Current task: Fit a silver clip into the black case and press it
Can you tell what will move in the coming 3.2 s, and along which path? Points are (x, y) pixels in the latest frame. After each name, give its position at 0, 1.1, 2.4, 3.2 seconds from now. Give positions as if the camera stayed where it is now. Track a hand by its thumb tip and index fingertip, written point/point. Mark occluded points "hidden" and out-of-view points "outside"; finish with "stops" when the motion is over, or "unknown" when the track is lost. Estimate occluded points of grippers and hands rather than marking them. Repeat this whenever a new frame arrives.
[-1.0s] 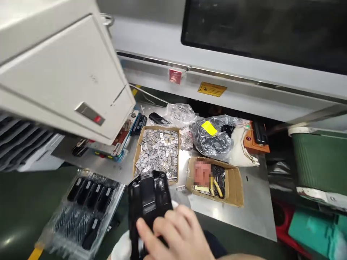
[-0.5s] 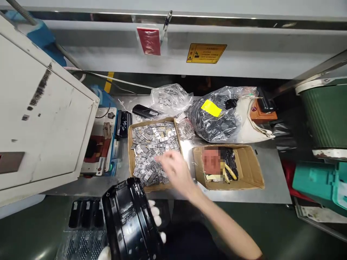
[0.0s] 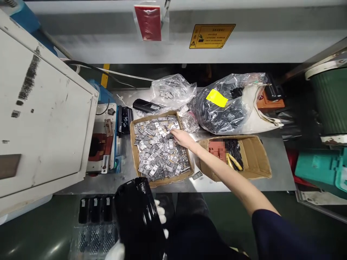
glossy black plastic case: hidden (188, 185) (230, 163) (272, 167)
silver metal clip: (171, 131) (219, 195) (234, 169) (295, 178)
right hand: (172, 130)/(170, 133) (225, 199)/(221, 199) (249, 174)/(247, 178) (242, 94)/(239, 89)

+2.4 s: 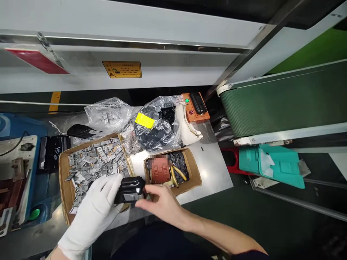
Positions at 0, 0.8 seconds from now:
glossy black plastic case: (128, 190) (126, 199)
silver metal clip: (131, 196) (137, 207)
left hand: (115, 190)/(122, 176) (123, 195)/(102, 181)
right hand: (137, 201)/(141, 202) (172, 112)/(171, 107)

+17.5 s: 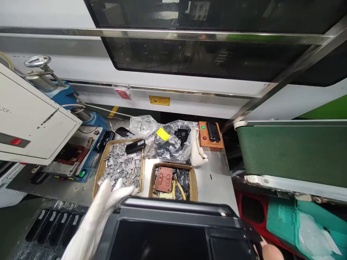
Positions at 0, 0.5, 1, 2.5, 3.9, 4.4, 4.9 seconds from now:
glossy black plastic case: hidden hidden (177, 223) (183, 179) (199, 237) (187, 215) (192, 224)

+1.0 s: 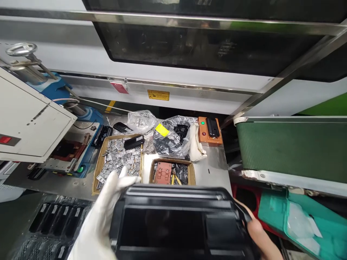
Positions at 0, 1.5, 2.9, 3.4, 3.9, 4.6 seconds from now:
glossy black plastic case: (179, 225) (184, 177) (201, 238) (188, 214) (194, 224) (191, 217)
left hand: (120, 204)/(125, 171) (161, 190)/(152, 153) outside/(128, 212) (125, 251)/(111, 187) unknown
right hand: (232, 208)/(206, 196) (220, 179)/(203, 174) unknown

